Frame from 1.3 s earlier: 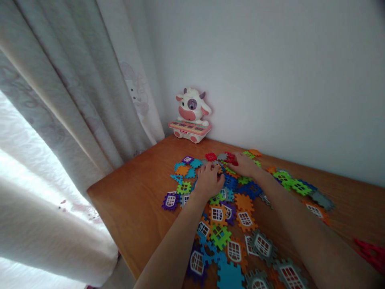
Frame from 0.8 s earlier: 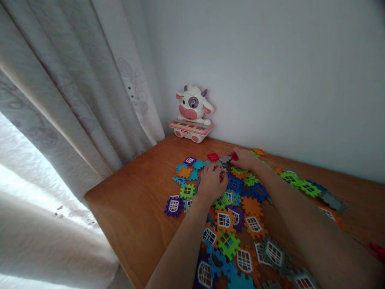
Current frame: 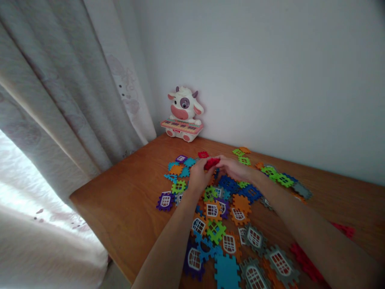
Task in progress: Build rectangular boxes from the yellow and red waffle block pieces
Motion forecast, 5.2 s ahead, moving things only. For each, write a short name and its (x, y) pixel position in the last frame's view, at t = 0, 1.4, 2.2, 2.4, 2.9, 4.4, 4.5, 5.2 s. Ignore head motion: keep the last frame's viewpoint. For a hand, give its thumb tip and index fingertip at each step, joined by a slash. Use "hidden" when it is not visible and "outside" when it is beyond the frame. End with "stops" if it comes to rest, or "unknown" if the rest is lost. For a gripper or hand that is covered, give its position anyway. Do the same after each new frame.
small stack of red waffle pieces: (211, 163) (193, 155) (193, 156) (200, 154) (285, 188) (349, 252) (350, 254) outside
red waffle piece: hidden hidden (214, 155) (296, 179) outside outside outside outside
left hand: (215, 166)/(214, 159) (195, 154)/(194, 158) (198, 154)/(196, 157) (204, 153)/(200, 155) (289, 188)/(273, 185) (331, 243)/(317, 234) (333, 244)/(318, 236) outside
right hand: (218, 162)/(210, 162) (215, 149)/(220, 152) (208, 150)/(215, 156) (274, 174)/(274, 180) outside outside outside outside

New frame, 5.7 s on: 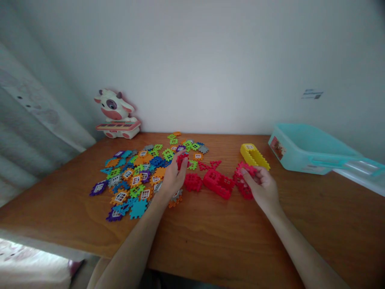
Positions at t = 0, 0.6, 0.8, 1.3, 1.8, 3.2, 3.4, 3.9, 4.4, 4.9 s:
partly built red waffle block box: (218, 183) (218, 183) (218, 183) (221, 186) (217, 186) (214, 188) (215, 191) (215, 194) (213, 188) (215, 189)
small stack of red waffle pieces: (182, 161) (195, 182) (193, 182) (189, 179) stops
red waffle piece: (244, 171) (243, 175) (244, 174) (243, 178) (242, 179) (243, 174) (238, 172) (238, 178) (231, 185) (230, 187)
left hand: (187, 160)/(189, 156) (196, 178)/(197, 172) (200, 190)/(196, 173) (216, 197)/(219, 176) (215, 194)/(213, 178) (213, 200)/(219, 177) (215, 203)/(221, 180) (222, 203)/(221, 181) (219, 197)/(217, 175) (218, 198)/(219, 178)
right hand: (242, 170)/(246, 170) (240, 174)/(241, 169) (243, 172)/(244, 166) (239, 182)/(242, 175) (234, 178)/(234, 174) (242, 176)/(240, 170) (239, 177)/(236, 171) (233, 180)/(232, 175) (228, 182)/(232, 185) (225, 184)/(229, 191)

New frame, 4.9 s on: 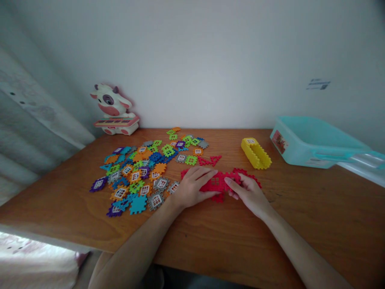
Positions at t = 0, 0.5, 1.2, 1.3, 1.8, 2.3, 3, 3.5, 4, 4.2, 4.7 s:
partly built red waffle block box: (215, 184) (215, 184) (205, 173) (203, 173) (214, 198) (208, 204) (211, 193) (210, 191) (211, 189) (210, 189) (214, 191)
red waffle piece: hidden hidden (216, 194) (216, 192) (228, 185) (241, 177) (235, 182) (227, 192) (226, 191) stops
left hand: (218, 193)/(219, 172) (219, 194)/(219, 173) (202, 159)/(212, 167) (199, 156)/(212, 165) (216, 187)/(226, 192) (218, 192)/(213, 191) (206, 199)/(213, 181) (211, 197)/(215, 184) (210, 196)/(214, 195) (210, 196)/(214, 194) (218, 201)/(213, 193)
right hand: (225, 179)/(229, 186) (224, 178)/(228, 187) (225, 181)/(225, 183) (215, 195)/(216, 186) (224, 194)/(223, 185) (232, 178)/(230, 178) (231, 187)/(232, 182) (222, 196)/(222, 193) (221, 196)/(223, 195) (221, 197)/(227, 198) (219, 196)/(226, 198)

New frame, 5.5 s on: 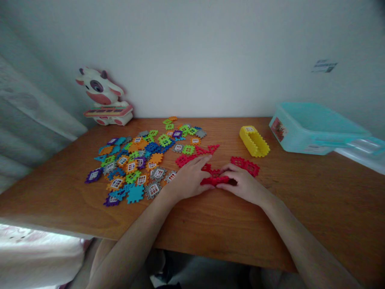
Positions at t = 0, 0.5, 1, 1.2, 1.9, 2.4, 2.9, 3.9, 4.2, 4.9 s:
partly built red waffle block box: (214, 177) (214, 177) (214, 177) (213, 176) (211, 179) (202, 177) (214, 186) (217, 186) (217, 186) (215, 183)
red waffle piece: (251, 169) (251, 169) (251, 169) (251, 169) (251, 169) (247, 165) (254, 166) (238, 162) (235, 162) (228, 173)
left hand: (213, 186)/(212, 180) (212, 184)/(210, 181) (213, 183)/(211, 180) (212, 183)/(211, 181) (215, 186)/(215, 174) (197, 152)/(200, 160) (208, 173)/(212, 174) (212, 196)/(210, 173) (211, 194)/(210, 173) (209, 189)/(208, 172)
right hand: (218, 184)/(218, 183) (217, 185)/(215, 182) (216, 185)/(213, 181) (215, 185)/(213, 181) (219, 189)/(217, 183) (237, 167)/(240, 159) (248, 169)/(247, 158) (231, 166)/(232, 155) (232, 163)/(225, 159) (225, 176)/(223, 174)

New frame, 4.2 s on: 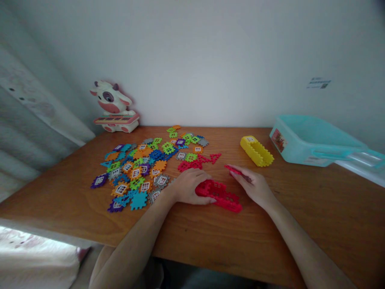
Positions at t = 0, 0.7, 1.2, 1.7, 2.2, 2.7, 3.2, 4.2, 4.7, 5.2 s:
partly built red waffle block box: (218, 195) (217, 191) (218, 191) (218, 192) (218, 193) (219, 193) (217, 189) (213, 181) (215, 195) (210, 191)
red waffle piece: (236, 172) (230, 182) (231, 185) (231, 185) (232, 186) (233, 185) (232, 183) hidden hidden hidden
red waffle piece: (237, 171) (237, 171) (237, 171) (237, 171) (237, 171) (237, 171) (237, 171) (247, 166) (231, 170) (232, 175)
left hand: (213, 202)/(212, 182) (211, 198)/(210, 180) (211, 199)/(211, 180) (212, 200)/(212, 181) (212, 200)/(212, 183) (212, 200)/(213, 182) (210, 197)/(211, 177) (208, 189)/(212, 174) (216, 184)/(213, 170) (212, 197)/(216, 175)
right hand: (233, 173)/(227, 168) (226, 185)/(225, 183) (222, 188)/(226, 190) (221, 188)/(225, 190) (220, 186)/(222, 189) (222, 185)/(221, 185) (226, 189)/(228, 184) (240, 170)/(243, 158) (233, 172)/(229, 169) (231, 179)/(226, 167)

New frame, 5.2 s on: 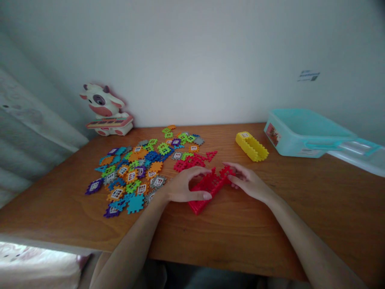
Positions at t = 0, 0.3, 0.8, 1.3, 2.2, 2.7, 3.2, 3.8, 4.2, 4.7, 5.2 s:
partly built red waffle block box: (206, 189) (206, 189) (210, 182) (198, 174) (209, 183) (211, 186) (209, 180) (210, 181) (210, 182) stops
red waffle piece: (228, 172) (232, 179) (238, 171) (235, 164) (239, 174) (232, 181) (237, 172) (234, 172) (224, 179) (220, 180) (220, 182)
left hand: (209, 195)/(212, 173) (202, 199)/(212, 176) (207, 190)/(206, 173) (194, 163)/(199, 163) (211, 185)/(210, 166) (221, 201)/(216, 172) (218, 192)/(214, 167) (219, 195)/(214, 169) (219, 195)/(216, 169) stops
right hand: (227, 176)/(222, 164) (229, 177)/(227, 167) (230, 170)/(229, 164) (237, 162)/(236, 161) (228, 174)/(228, 173) (221, 184)/(219, 180) (231, 168)/(232, 175) (236, 168)/(232, 163) (226, 177)/(224, 166) (222, 178)/(223, 169) (222, 180)/(223, 170)

